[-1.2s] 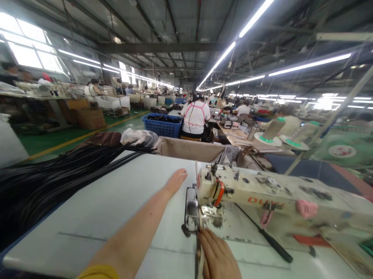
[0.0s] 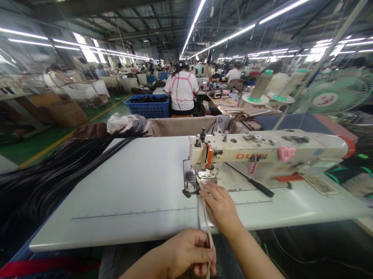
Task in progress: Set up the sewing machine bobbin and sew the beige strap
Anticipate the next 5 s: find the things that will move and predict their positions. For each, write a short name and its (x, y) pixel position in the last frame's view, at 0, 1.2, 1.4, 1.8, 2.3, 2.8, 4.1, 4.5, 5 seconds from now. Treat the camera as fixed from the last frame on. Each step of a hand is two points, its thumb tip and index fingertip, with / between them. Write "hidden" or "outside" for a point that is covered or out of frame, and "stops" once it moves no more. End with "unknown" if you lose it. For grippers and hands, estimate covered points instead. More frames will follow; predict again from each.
beige strap: (205, 211) (206, 212) (206, 212) (205, 212) (205, 212) (203, 206) (204, 208) (207, 201) (219, 203)
left hand: (218, 252)/(214, 261) (213, 256)/(215, 258) (215, 269)/(220, 269) (203, 238)/(207, 245) (196, 200)/(202, 189) (198, 196)/(203, 191) (203, 195)/(203, 189) stops
right hand: (204, 197)/(199, 192) (201, 200)/(196, 192) (201, 200)/(196, 191) (200, 200)/(196, 191) (202, 200)/(197, 191) (234, 196)/(225, 187) (210, 218)/(198, 212) (214, 217)/(202, 207) unknown

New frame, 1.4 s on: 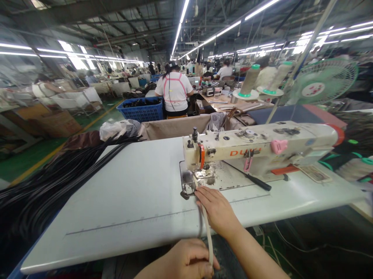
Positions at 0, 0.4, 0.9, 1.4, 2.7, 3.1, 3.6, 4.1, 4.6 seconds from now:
beige strap: (205, 213) (204, 213) (204, 213) (202, 207) (202, 208) (205, 202) (218, 202) (205, 206) (204, 207)
left hand: (216, 272)/(222, 271) (202, 241)/(207, 247) (194, 202)/(200, 189) (196, 197)/(201, 191) (201, 196)/(201, 189) (200, 196)/(201, 191) stops
right hand: (199, 201)/(194, 193) (199, 201)/(194, 192) (200, 201)/(194, 192) (231, 194)/(222, 185) (209, 218)/(197, 214) (212, 217)/(199, 209) unknown

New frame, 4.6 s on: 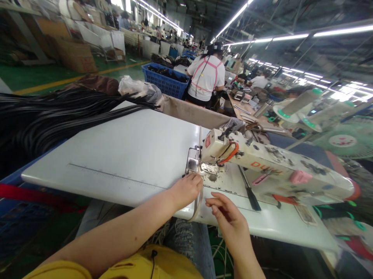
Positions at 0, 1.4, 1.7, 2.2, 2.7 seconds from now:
right hand: (213, 205)/(212, 194) (210, 221)/(224, 204) (219, 232)/(227, 215) (210, 238)/(208, 245) (203, 208)/(202, 202)

